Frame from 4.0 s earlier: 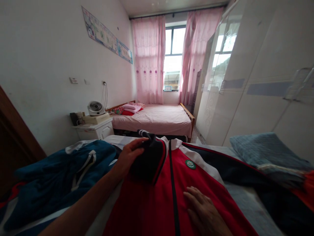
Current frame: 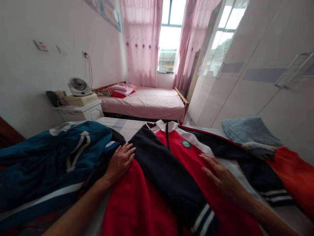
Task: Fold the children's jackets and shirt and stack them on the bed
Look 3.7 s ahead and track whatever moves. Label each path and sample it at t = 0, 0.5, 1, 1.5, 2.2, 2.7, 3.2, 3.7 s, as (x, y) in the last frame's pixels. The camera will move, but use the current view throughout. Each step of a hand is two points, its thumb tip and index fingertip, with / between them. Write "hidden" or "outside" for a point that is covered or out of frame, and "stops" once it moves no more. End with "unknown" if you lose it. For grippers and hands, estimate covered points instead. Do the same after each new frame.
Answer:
red track jacket with navy sleeves: (171, 180) (177, 201) (177, 201) (177, 201) (177, 201) (174, 169) (174, 169) hidden
left hand: (135, 156)/(137, 150) (124, 197)/(119, 174) outside/(121, 219) (149, 201)/(152, 185) (191, 168)/(189, 158) (192, 169)/(188, 157) (193, 172)/(193, 161) (194, 171)/(196, 164)
right hand: (200, 165)/(194, 155) (249, 228)/(242, 204) outside/(254, 208) (283, 212)/(281, 194) (227, 147)/(227, 142) (215, 136)/(216, 138) (214, 132)/(217, 133) unknown

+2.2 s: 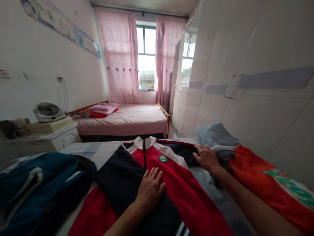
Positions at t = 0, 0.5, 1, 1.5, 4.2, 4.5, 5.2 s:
red track jacket with navy sleeves: (152, 197) (151, 187) (152, 187) hidden (148, 195) (149, 194) (153, 205)
left hand: (164, 182)/(163, 171) (165, 182)/(163, 170) (166, 185)/(167, 173) (166, 184)/(169, 176) unknown
right hand: (195, 152)/(195, 148) (187, 144)/(189, 145) (186, 140)/(189, 140) unknown

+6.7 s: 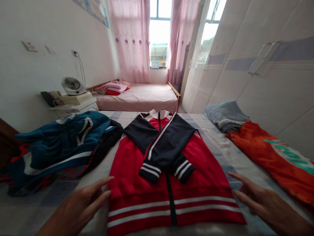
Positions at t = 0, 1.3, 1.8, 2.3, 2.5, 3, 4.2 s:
red track jacket with navy sleeves: (166, 164) (162, 152) (161, 152) (163, 172) (163, 172) (163, 172) (164, 169)
left hand: (114, 192)/(117, 181) (167, 153)/(170, 148) (164, 157)/(166, 149) (117, 186)/(123, 182) (113, 186)/(117, 168) unknown
right hand: (233, 190)/(223, 175) (162, 112)/(164, 111) (184, 144)/(174, 140) (215, 168)/(211, 163) (205, 165)/(206, 160) (211, 160)/(207, 154) (204, 140)/(206, 146)

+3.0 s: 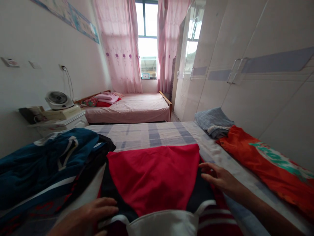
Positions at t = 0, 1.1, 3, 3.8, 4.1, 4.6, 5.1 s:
red track jacket with navy sleeves: (157, 189) (158, 184) (160, 153) (184, 149) (186, 150) (185, 152) (184, 151)
right hand: (203, 170)/(199, 164) (196, 148)/(199, 154) (155, 137)/(159, 131) unknown

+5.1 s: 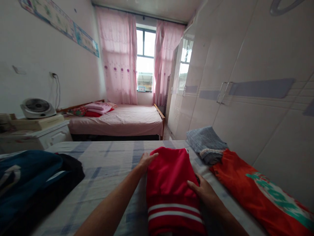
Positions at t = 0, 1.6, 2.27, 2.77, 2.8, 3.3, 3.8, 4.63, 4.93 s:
red track jacket with navy sleeves: (172, 185) (164, 186) (172, 161) (219, 185) (223, 187) (294, 224) (245, 196) stops
teal varsity jacket with grey sleeves: (25, 184) (25, 184) (25, 184) (25, 184) (25, 184) (25, 184) (25, 184) (25, 184) outside
left hand: (156, 150)/(156, 152) (152, 191)/(154, 190) (158, 192)/(161, 192) (164, 207)/(166, 203) (164, 208)/(165, 203) (164, 209)/(165, 205) (162, 212)/(164, 206) (107, 165)/(110, 161) outside
right hand: (188, 180)/(188, 173) (195, 195)/(189, 196) (187, 164)/(189, 162) unknown

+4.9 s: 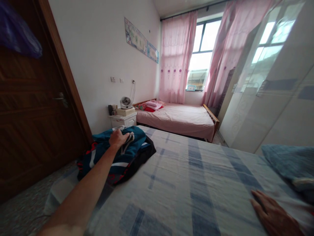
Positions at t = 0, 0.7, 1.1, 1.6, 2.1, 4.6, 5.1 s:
teal varsity jacket with grey sleeves: (118, 147) (175, 160) (221, 202) (212, 198) (230, 194) outside (293, 232)
left hand: (130, 131)/(126, 132) (186, 140)/(190, 141) (189, 183)/(198, 182) (203, 172)/(206, 174) (182, 163)/(181, 154) (223, 177)/(220, 171) (175, 117)/(175, 116)
right hand: (255, 204)/(250, 194) (254, 202)/(250, 193) (254, 201)/(251, 193) (225, 202)/(221, 177) (307, 212)/(310, 205) outside unknown

